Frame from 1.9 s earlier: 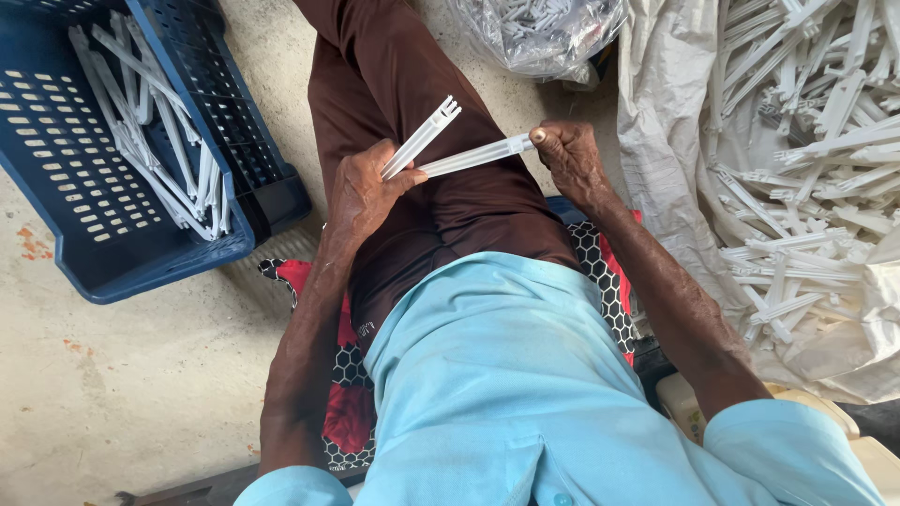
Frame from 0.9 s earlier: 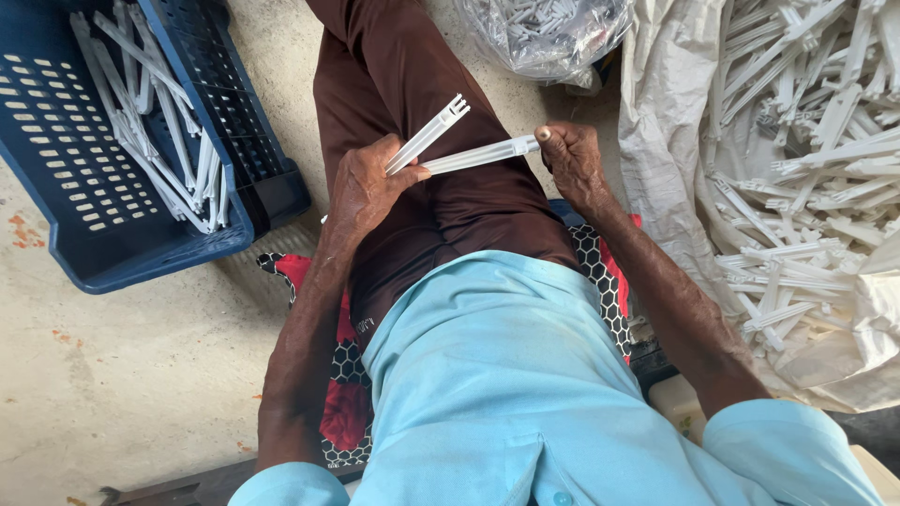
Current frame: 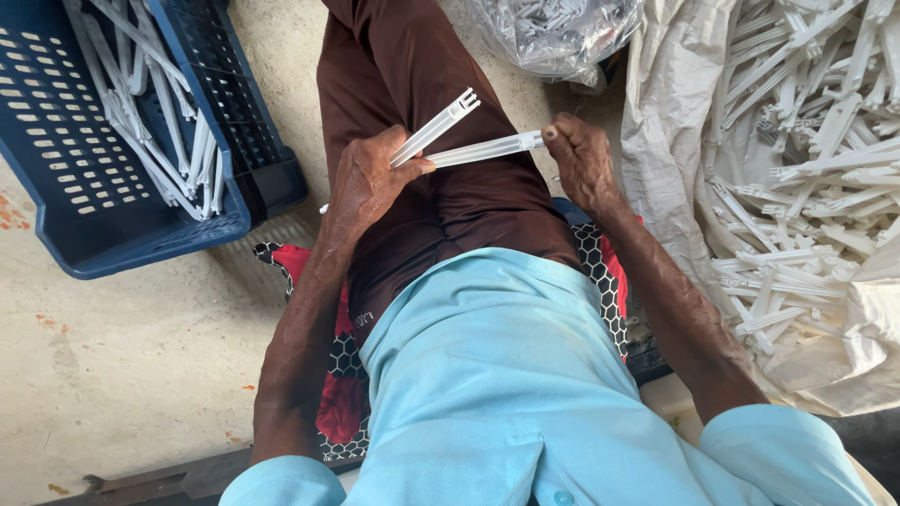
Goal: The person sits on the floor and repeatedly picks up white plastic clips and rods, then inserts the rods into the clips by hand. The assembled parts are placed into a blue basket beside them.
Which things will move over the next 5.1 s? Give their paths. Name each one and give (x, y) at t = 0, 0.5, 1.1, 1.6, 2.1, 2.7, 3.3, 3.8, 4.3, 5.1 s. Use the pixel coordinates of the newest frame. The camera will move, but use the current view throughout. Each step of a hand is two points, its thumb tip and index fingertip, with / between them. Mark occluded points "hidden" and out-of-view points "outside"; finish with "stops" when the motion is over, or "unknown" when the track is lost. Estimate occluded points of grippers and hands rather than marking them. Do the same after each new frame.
white forked plastic clip: (457, 156) (454, 157) (450, 155) (448, 156) (448, 154) (442, 150) (95, 80) (92, 45) stops
white forked plastic clip: (408, 149) (406, 151) (404, 152) (405, 155) (406, 152) (399, 154) (98, 69) (445, 149) stops
small white plastic rod: (536, 138) (532, 137) (533, 134) (530, 135) (532, 131) (524, 121) hidden hidden hidden hidden
small white plastic rod: hidden hidden hidden hidden hidden hidden (622, 116) (589, 101) (555, 115) (528, 115)
left hand: (432, 164)/(405, 163) (431, 165)/(402, 161) (433, 164)/(401, 165) (432, 163)/(399, 161) (433, 160)/(399, 163) (428, 158)/(394, 156) (132, 84)/(119, 82) (457, 145)/(444, 152) (457, 149)/(414, 170) (453, 148)/(413, 169)
right hand: (543, 128)/(555, 147) (539, 123)/(555, 149) (538, 116)/(544, 142) (536, 115)/(551, 150) (540, 119)/(551, 132) (565, 107)/(565, 136) (637, 109)/(639, 97) (599, 93)/(588, 90) (574, 105)/(576, 105) (537, 113)/(541, 103)

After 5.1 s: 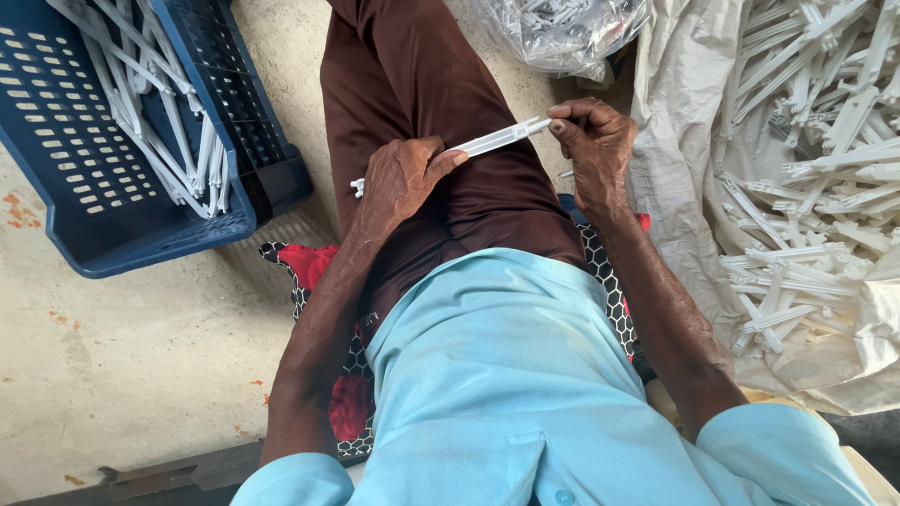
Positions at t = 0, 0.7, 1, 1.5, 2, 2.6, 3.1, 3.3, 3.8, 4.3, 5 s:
right hand: (549, 123)/(553, 114) (542, 120)/(553, 127) (546, 111)/(552, 140) (541, 114)/(551, 136) (542, 128)/(552, 137) (542, 130)/(551, 138) (538, 130)/(547, 135) (533, 120)/(547, 143) (533, 120)/(547, 138) (534, 115)/(551, 143) (542, 123)/(548, 132)

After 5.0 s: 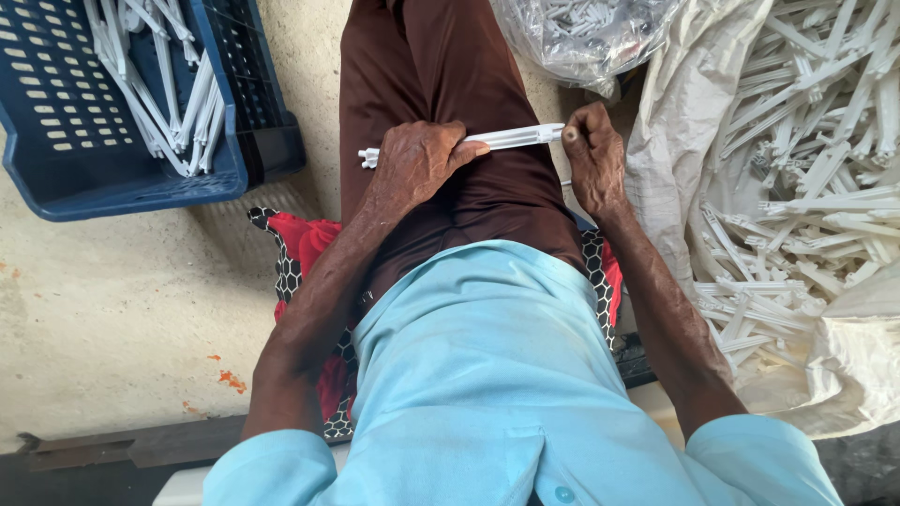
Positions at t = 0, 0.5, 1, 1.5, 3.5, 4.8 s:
white forked plastic clip: (464, 143) (466, 145) (465, 145) (464, 143) (252, 18) hidden
left hand: (486, 150)/(446, 157) (488, 151)/(447, 161) (487, 149)/(446, 159) (487, 146)/(446, 156) (243, 7)/outside (322, 81)/(294, 63)
right hand: (574, 127)/(574, 138) (563, 130)/(574, 141) (564, 127)/(575, 139) (566, 116)/(574, 132) (739, 200)/(739, 201) (724, 166)/(736, 166)

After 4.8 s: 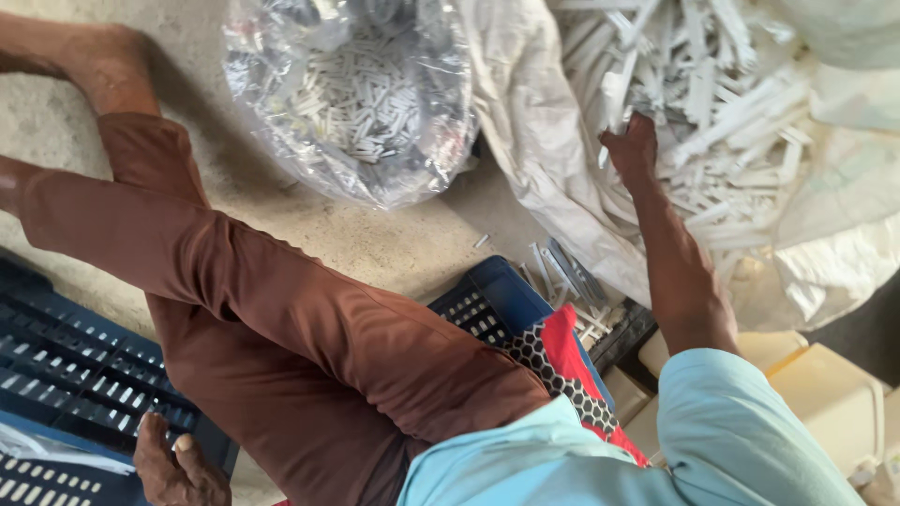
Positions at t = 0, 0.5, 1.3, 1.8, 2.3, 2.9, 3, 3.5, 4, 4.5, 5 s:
wide white plastic clip: hidden (879, 222) (340, 500) (335, 476) (307, 469) (330, 463) (343, 475) (307, 452) (331, 408) (327, 421) (311, 388)
white forked plastic clip: hidden (810, 189) (429, 476) (370, 450) (345, 440) (367, 459) (361, 471) (338, 468) (352, 432) (348, 444) hidden
white forked plastic clip: hidden (746, 249) outside (457, 497) (459, 412) (397, 453) (394, 459) (347, 464) (359, 429) (354, 440) (339, 402)
small white plastic rod: hidden hidden hidden hidden hidden hidden hidden (475, 338) (462, 352) (416, 342) (418, 326)
left hand: (181, 432)/(146, 423) (278, 499)/(205, 442) outside/(352, 451) (378, 469)/(348, 433) (361, 471)/(326, 408) (365, 466)/(378, 422) (383, 489)/(361, 414) (353, 457)/(335, 416) (368, 419)/(353, 400) (363, 442)/(345, 412) (350, 406)/(332, 390)
right hand: (597, 131)/(608, 121) (792, 243)/(812, 211) outside (455, 493)/outside (460, 450)/(440, 409) (392, 452)/(387, 428) (388, 443)/(385, 418) (484, 336)/(483, 325) (472, 356)/(466, 335) (428, 339)/(425, 326) (427, 325)/(424, 311)

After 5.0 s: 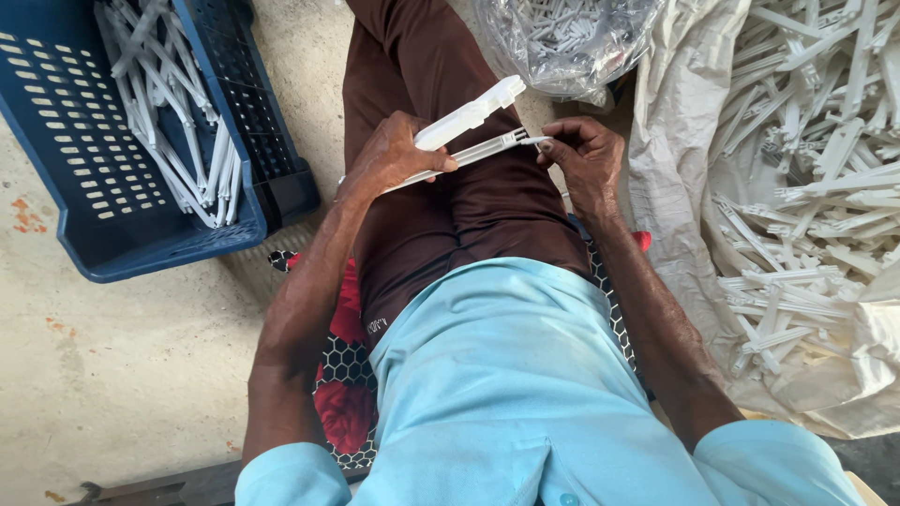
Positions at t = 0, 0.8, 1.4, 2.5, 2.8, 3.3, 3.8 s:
wide white plastic clip: (435, 136) (439, 142) (438, 146) (404, 160) (416, 162) (411, 158) (409, 155)
white forked plastic clip: hidden hidden hidden (409, 168) (397, 171) (393, 168) (391, 165)
small white plastic rod: (534, 141) (521, 137) (520, 137) (524, 142) (525, 138) (518, 139) (516, 135)
left hand: (451, 166)/(440, 157) (461, 173)/(448, 152) (462, 174)/(449, 150) (414, 181)/(412, 170) (421, 175)/(412, 158) (416, 177)/(410, 167) (410, 176)/(410, 166)
right hand: (543, 141)/(546, 131) (524, 118)/(546, 147) (528, 119)/(541, 148) (535, 135)/(537, 141) (534, 122)/(543, 150) (524, 121)/(536, 146) (518, 124)/(536, 148)

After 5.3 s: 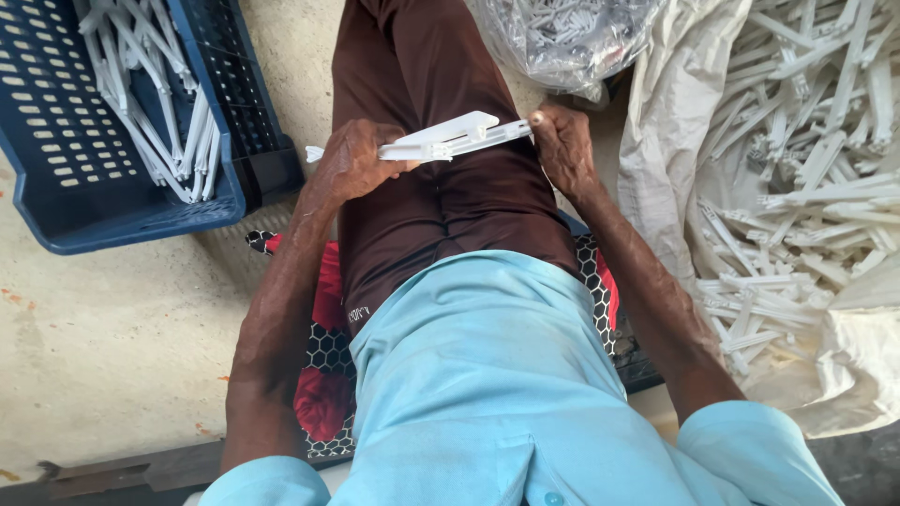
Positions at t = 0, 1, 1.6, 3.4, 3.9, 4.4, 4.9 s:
wide white plastic clip: (409, 145) (405, 151) (406, 149) (58, 54) (322, 107) (353, 94) (415, 121)
white forked plastic clip: (392, 153) (390, 159) (393, 156) (65, 33) (347, 93) (384, 89) (437, 136)
white forked plastic clip: (453, 149) (436, 153) (436, 151) (131, 55) hidden hidden hidden
small white plastic rod: hidden hidden hidden hidden (540, 157) (545, 147) (555, 129)
left hand: (416, 160)/(409, 150) (415, 167)/(405, 147) (411, 166)/(406, 153) (98, 60)/(39, 52) (348, 117)/(327, 104) (382, 121)/(363, 97) (426, 144)/(420, 143)
right hand: (530, 108)/(539, 136) (526, 116)/(536, 128) (521, 122)/(533, 131) (600, 156)/(604, 151) (550, 164)/(549, 154) (551, 147)/(556, 143) (558, 134)/(563, 122)

